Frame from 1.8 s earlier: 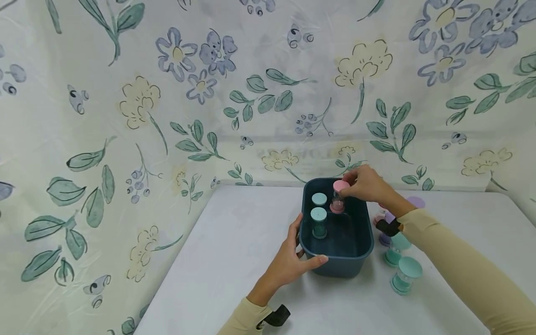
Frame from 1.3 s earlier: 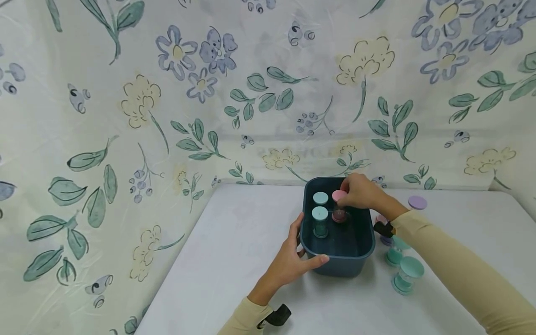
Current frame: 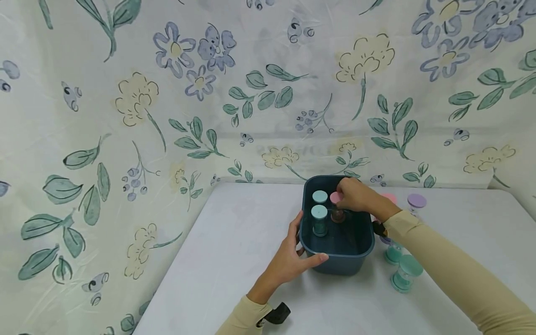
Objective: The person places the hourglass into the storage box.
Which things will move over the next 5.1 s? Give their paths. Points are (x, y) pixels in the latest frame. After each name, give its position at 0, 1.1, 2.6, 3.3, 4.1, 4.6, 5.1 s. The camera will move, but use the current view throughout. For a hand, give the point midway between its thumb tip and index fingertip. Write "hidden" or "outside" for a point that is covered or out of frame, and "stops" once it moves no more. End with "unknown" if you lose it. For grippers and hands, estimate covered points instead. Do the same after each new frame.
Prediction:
mint green hourglass: (396, 250) (396, 250) (396, 250) (396, 250) (403, 245) (417, 233) (414, 216)
right hand: (322, 201) (346, 174) (395, 228) (387, 237) (393, 235) (407, 221) (403, 203)

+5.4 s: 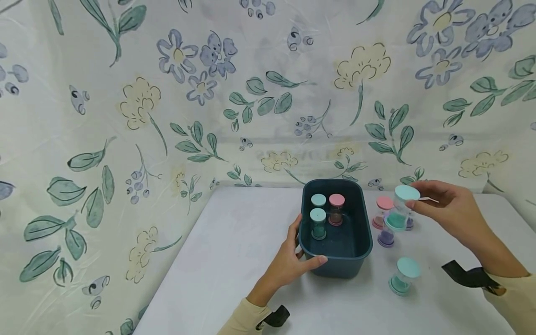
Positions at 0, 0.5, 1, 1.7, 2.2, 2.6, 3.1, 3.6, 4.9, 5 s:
mint green hourglass: (401, 207) (381, 196) (363, 193) (349, 201) (341, 208) (339, 214) (338, 219) (339, 222) stops
right hand: (394, 195) (372, 182) (352, 179) (336, 188) (329, 198) (325, 204) (323, 211) (322, 216) (324, 205) (328, 198)

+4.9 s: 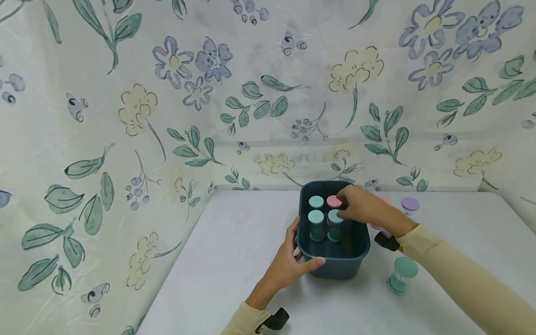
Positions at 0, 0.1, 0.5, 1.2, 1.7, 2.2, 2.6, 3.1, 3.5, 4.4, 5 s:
purple hourglass: (408, 210) (408, 210) (408, 210) (408, 210) (408, 210) (408, 214) (411, 213) (415, 196) (409, 181) (350, 196) (326, 217)
right hand: (321, 207) (325, 199) (356, 177) (397, 185) (394, 201) (394, 203) (397, 200) (403, 184) (398, 169) (337, 182) (313, 206)

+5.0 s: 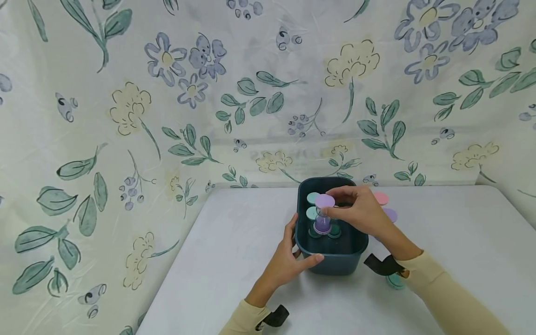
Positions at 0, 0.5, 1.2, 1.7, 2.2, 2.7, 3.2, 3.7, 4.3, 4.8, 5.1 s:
purple hourglass: (323, 214) (316, 225) (314, 236) stops
right hand: (310, 202) (302, 216) (298, 227) (297, 229) (298, 230) (299, 232) (307, 223) (330, 218) (371, 226) (381, 244) (382, 253)

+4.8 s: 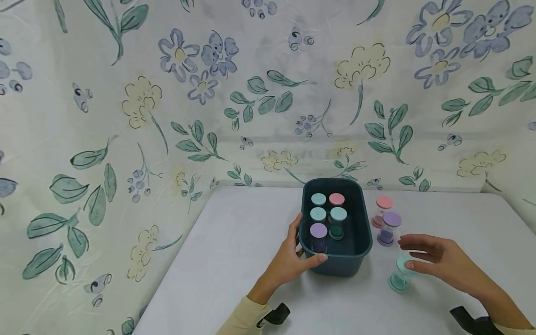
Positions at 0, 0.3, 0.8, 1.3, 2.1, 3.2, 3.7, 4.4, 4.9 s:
mint green hourglass: (403, 274) (403, 274) (403, 273) (400, 268) (394, 236) (359, 214) (346, 219) (337, 223) (338, 228)
right hand: (385, 246) (386, 255) (387, 261) (386, 252) (379, 220) (347, 199) (333, 205) (323, 214) (322, 219)

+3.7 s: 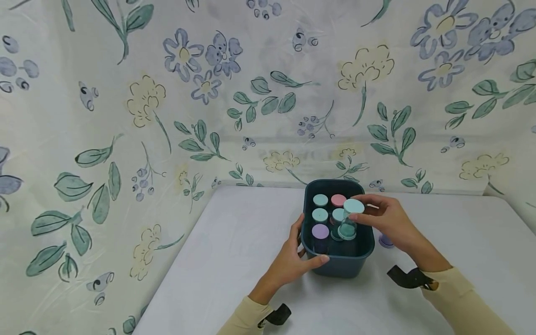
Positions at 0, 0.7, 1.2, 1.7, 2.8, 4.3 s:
mint green hourglass: (350, 220) (340, 224) (341, 229) (340, 233) (339, 238) (340, 239)
right hand: (336, 206) (325, 215) (324, 220) (323, 224) (322, 230) (367, 194)

